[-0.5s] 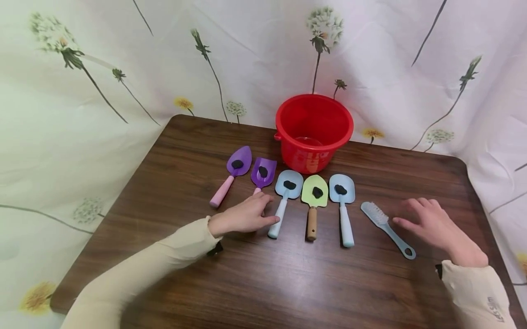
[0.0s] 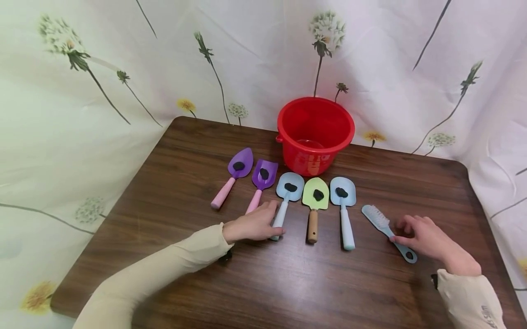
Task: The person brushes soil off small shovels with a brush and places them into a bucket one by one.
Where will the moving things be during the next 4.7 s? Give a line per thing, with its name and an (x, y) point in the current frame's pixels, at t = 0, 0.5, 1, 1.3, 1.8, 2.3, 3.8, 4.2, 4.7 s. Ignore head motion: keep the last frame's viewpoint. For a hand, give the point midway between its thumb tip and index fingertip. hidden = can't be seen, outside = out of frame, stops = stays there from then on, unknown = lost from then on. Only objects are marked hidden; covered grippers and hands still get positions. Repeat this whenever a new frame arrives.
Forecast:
blue-grey cleaning brush: (389, 232) (389, 232) (390, 233) (391, 232) (387, 220) (389, 205) (315, 194) (304, 195) (303, 197)
left hand: (272, 215) (273, 215) (273, 215) (276, 219) (277, 222) (275, 221) (275, 225) (274, 228) (273, 235)
right hand: (383, 234) (382, 239) (383, 238) (382, 238) (382, 228) (385, 212) (309, 198) (298, 200) (296, 200)

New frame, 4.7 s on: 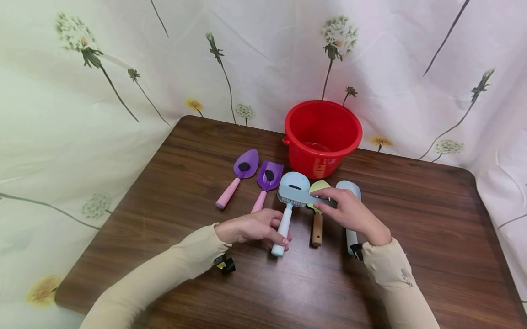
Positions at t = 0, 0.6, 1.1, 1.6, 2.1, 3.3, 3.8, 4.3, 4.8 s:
blue-grey cleaning brush: (310, 199) (307, 197) (306, 195) (305, 192) (306, 189) (310, 180) (313, 176) (306, 192) (306, 194)
right hand: (302, 202) (300, 201) (299, 199) (299, 196) (299, 192) (301, 183) (304, 180) (298, 194) (298, 197)

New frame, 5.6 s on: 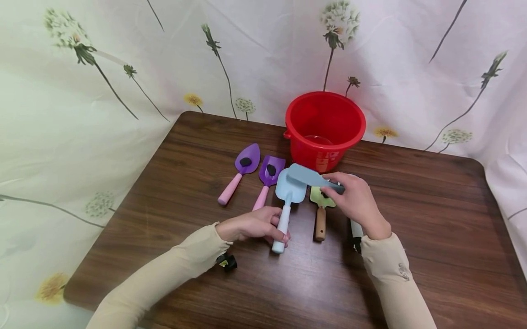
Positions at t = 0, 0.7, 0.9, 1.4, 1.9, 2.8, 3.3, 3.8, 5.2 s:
blue-grey cleaning brush: (317, 180) (319, 188) (321, 180) (321, 178) (313, 194) (320, 176) (307, 193) (312, 185) (308, 187)
right hand: (311, 185) (314, 191) (318, 183) (316, 185) (307, 199) (312, 181) (300, 199) (304, 191) (300, 192)

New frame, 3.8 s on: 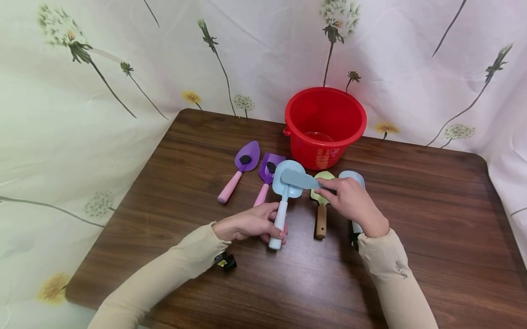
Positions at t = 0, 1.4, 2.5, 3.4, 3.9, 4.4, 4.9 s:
blue-grey cleaning brush: (312, 183) (308, 184) (307, 192) (319, 169) (312, 189) (314, 182) (317, 171)
right hand: (304, 189) (300, 189) (300, 198) (311, 176) (305, 197) (310, 192) (309, 179)

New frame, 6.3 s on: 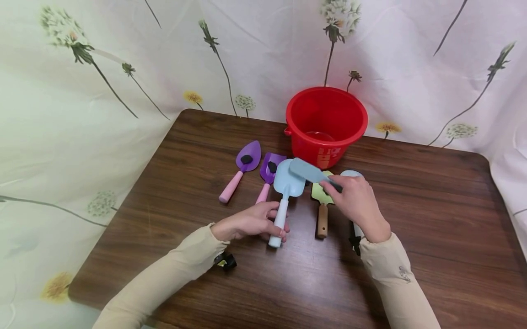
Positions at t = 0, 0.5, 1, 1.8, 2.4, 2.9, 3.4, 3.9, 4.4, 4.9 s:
blue-grey cleaning brush: (317, 176) (312, 190) (317, 182) (305, 190) (310, 186) (317, 170) (303, 194) (313, 178) (317, 182) (311, 192)
right hand: (310, 185) (304, 198) (313, 191) (300, 200) (304, 196) (310, 179) (296, 202) (307, 187) (310, 193) (304, 201)

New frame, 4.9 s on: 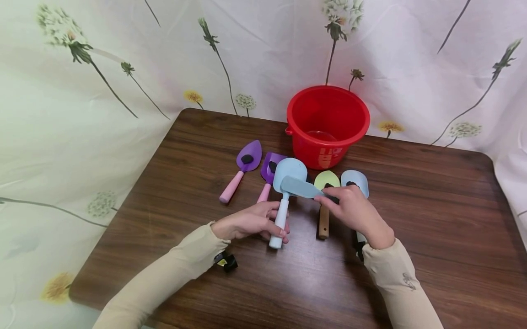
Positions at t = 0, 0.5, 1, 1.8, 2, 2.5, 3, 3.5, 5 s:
blue-grey cleaning brush: (312, 192) (323, 172) (310, 196) (323, 173) (316, 184) (316, 193) (325, 173) (312, 194) (315, 193)
right hand: (306, 202) (316, 179) (306, 203) (318, 180) (310, 193) (313, 200) (319, 182) (307, 203) (312, 203)

